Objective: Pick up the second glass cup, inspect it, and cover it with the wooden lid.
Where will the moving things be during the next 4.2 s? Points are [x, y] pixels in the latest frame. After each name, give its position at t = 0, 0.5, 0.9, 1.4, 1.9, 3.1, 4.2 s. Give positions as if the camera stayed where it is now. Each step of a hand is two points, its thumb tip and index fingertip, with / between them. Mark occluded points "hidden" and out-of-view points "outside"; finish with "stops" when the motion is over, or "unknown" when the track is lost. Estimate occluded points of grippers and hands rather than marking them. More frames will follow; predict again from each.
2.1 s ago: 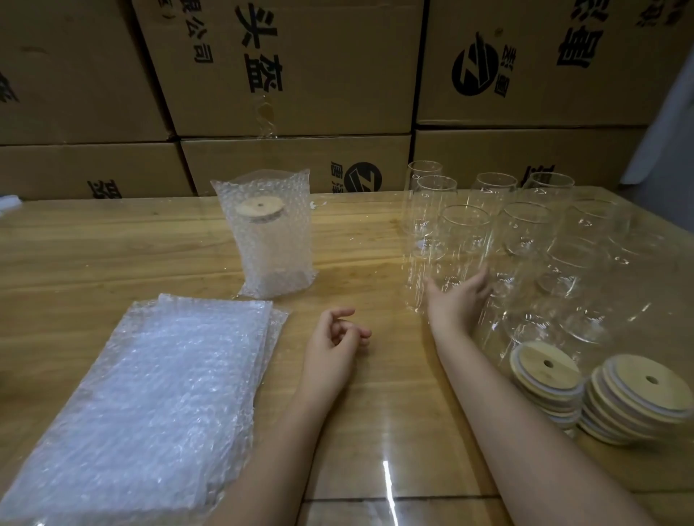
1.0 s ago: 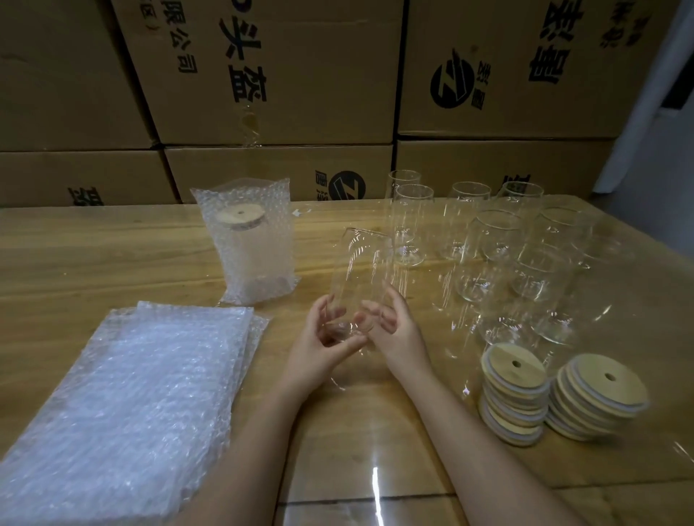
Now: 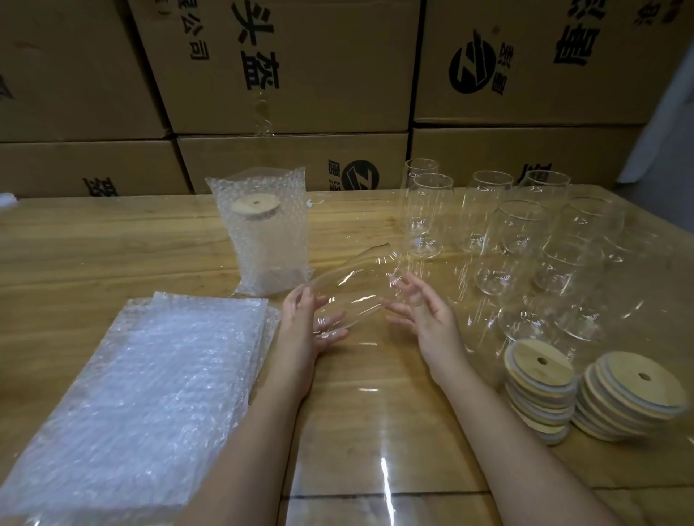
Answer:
clear glass cup: [352, 291] [356, 288] [357, 286] [361, 303] [358, 289] [350, 278] [368, 278]
left hand: [311, 286]/[314, 285] [316, 282]/[306, 269] [319, 284]/[306, 268] [319, 287]/[321, 276] [318, 289]/[309, 268] [302, 282]/[297, 264] [315, 282]/[344, 288]
right hand: [406, 286]/[401, 270] [407, 288]/[401, 273] [396, 288]/[406, 258] [408, 268]/[391, 254] [420, 269]/[392, 287] [393, 282]/[398, 254] [344, 312]/[378, 269]

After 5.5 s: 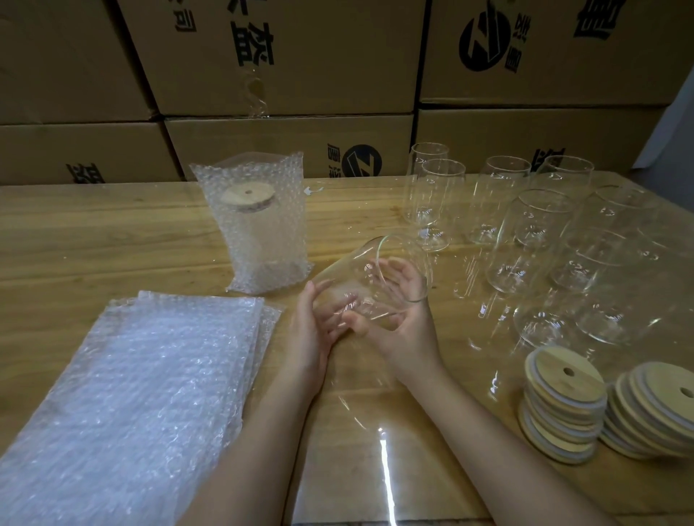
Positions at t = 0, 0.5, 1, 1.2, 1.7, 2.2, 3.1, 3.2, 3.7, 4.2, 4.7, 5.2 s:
clear glass cup: [371, 279] [394, 274] [372, 275] [356, 276] [345, 290] [396, 290] [372, 286] [367, 287] [376, 292] [382, 294] stops
left hand: [320, 280]/[337, 277] [390, 313]/[404, 281] [392, 304]/[372, 253] [360, 282]/[326, 243] [338, 273]/[311, 241] [409, 320]/[396, 269] [402, 330]/[329, 252] [403, 331]/[332, 252] [405, 336]/[349, 257] [402, 340]/[344, 263] [411, 345]/[353, 261] [415, 345]/[353, 260]
right hand: [344, 317]/[380, 262] [420, 264]/[423, 243] [394, 275]/[404, 239] [362, 296]/[369, 253] [358, 297]/[359, 252] [426, 260]/[374, 262] [403, 279]/[363, 305] [400, 286]/[361, 295] [386, 293]/[409, 236] [362, 318]/[397, 250] [410, 336]/[422, 279] [539, 409]/[520, 363]

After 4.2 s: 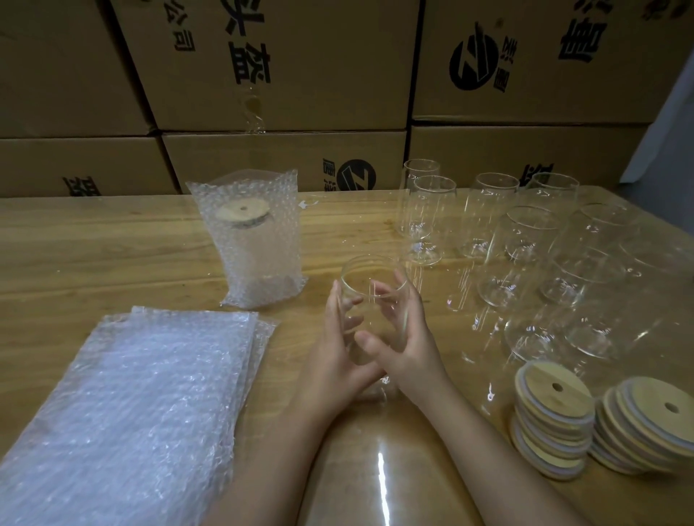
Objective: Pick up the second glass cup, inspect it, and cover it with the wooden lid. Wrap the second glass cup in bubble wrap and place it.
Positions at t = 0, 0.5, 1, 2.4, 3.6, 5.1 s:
round wooden lid: [556, 389] [556, 389] [552, 393] [372, 271] stops
bubble wrap bag: [128, 419] [128, 419] [128, 419] [128, 419] [128, 419] [97, 431]
left hand: [394, 355]/[337, 278] [403, 360]/[346, 276] [407, 361]/[346, 276] [402, 353]/[349, 279] [399, 298]/[385, 248] [246, 320]/[227, 312]
right hand: [354, 334]/[389, 266] [402, 351]/[414, 295] [530, 424]/[510, 377] [394, 264]/[371, 252] [401, 291]/[365, 290] [394, 296]/[365, 304]

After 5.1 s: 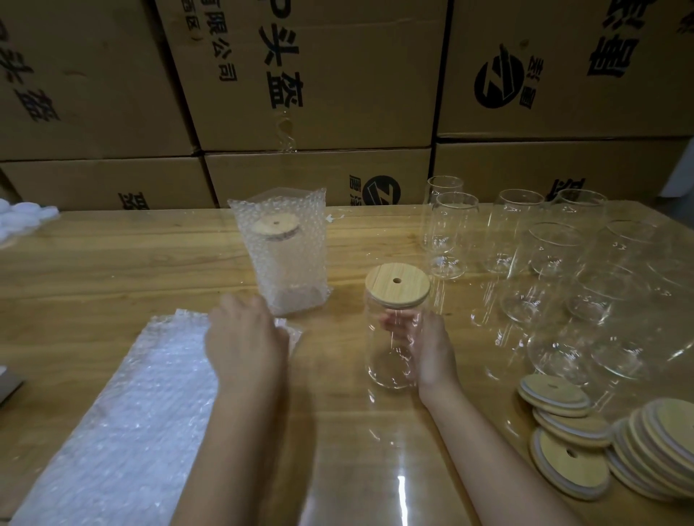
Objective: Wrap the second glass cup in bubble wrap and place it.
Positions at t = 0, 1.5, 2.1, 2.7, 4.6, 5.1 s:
bubble wrap bag: [146, 418] [349, 215] [425, 188] [396, 204] [414, 193] [366, 212]
left hand: [275, 325]/[258, 317] [341, 209]/[349, 181] [442, 249]/[429, 202] [351, 212]/[351, 223] [376, 214]/[382, 217] [310, 189]/[309, 191]
right hand: [414, 308]/[386, 315] [391, 242]/[397, 246] [426, 206]/[450, 223] [430, 218]/[432, 220] [397, 225]/[376, 184] [406, 293]/[405, 271]

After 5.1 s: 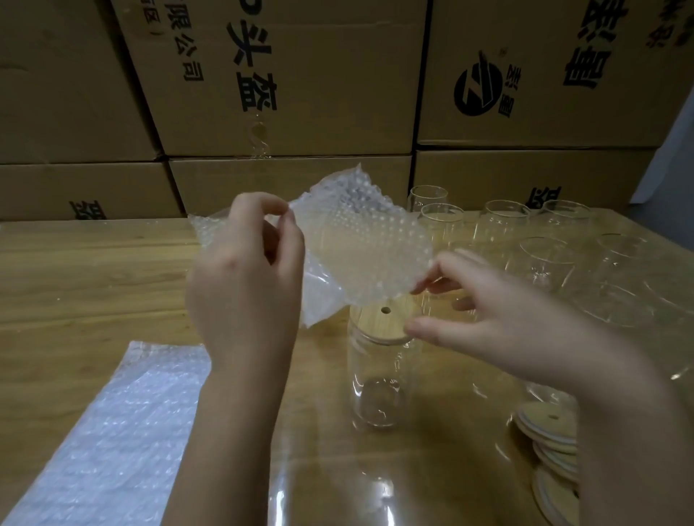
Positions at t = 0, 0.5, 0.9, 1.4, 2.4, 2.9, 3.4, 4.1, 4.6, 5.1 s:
clear glass cup: [382, 369] [379, 366] [470, 263] [492, 199] [445, 231] [426, 299] [390, 343] [378, 349] [375, 350] [374, 340]
round wooden lid: [385, 314] [379, 314] [507, 225] [599, 168] [505, 205] [441, 251] [409, 286] [384, 294] [381, 294] [377, 285]
bubble wrap bag: [352, 244] [346, 263] [344, 260] [371, 292] [373, 273] [401, 320] [382, 343] [378, 335] [370, 336] [371, 329]
left hand: [284, 209]/[282, 211] [293, 222]/[294, 227] [290, 231]/[293, 237] [327, 243]/[330, 248] [395, 304]/[398, 209] [450, 315]/[400, 219] [413, 326]/[381, 244] [374, 305]/[365, 291] [343, 294]/[343, 294] [322, 275]/[327, 271]
right hand: [400, 333]/[396, 302] [355, 372]/[370, 303] [453, 265]/[510, 221] [584, 172]/[545, 155] [466, 208]/[500, 198] [403, 278]/[438, 243] [387, 290]/[392, 289] [439, 265]/[435, 258] [434, 262]/[404, 243] [433, 255]/[437, 250]

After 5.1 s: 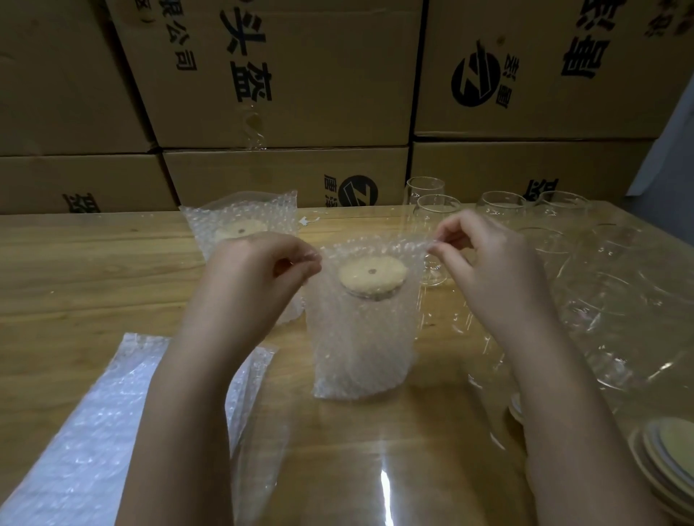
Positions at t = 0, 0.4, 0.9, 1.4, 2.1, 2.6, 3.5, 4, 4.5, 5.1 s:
clear glass cup: [369, 330] [369, 330] [366, 338] [366, 338] [363, 338] [363, 334] [368, 319] [367, 279] [312, 271] [313, 270]
round wooden lid: [372, 274] [374, 277] [373, 286] [371, 284] [367, 287] [367, 283] [377, 267] [383, 233] [311, 231] [312, 229]
bubble wrap bag: [365, 319] [365, 319] [361, 335] [361, 335] [361, 326] [363, 320] [365, 305] [362, 261] [310, 256] [311, 257]
left hand: [316, 265]/[321, 261] [319, 262]/[324, 261] [338, 288]/[348, 278] [341, 289]/[347, 286] [317, 271]/[320, 270] [311, 263]/[309, 247] [354, 324]/[354, 286] [196, 256]/[196, 255] [260, 282]/[215, 262] [253, 285]/[221, 268]
right hand: [428, 244]/[432, 240] [434, 247]/[433, 246] [350, 289]/[354, 268] [346, 296]/[355, 246] [414, 277]/[421, 277] [423, 251]/[430, 242] [363, 352]/[365, 291] [341, 291]/[372, 256] [291, 278]/[341, 245] [294, 279]/[338, 244]

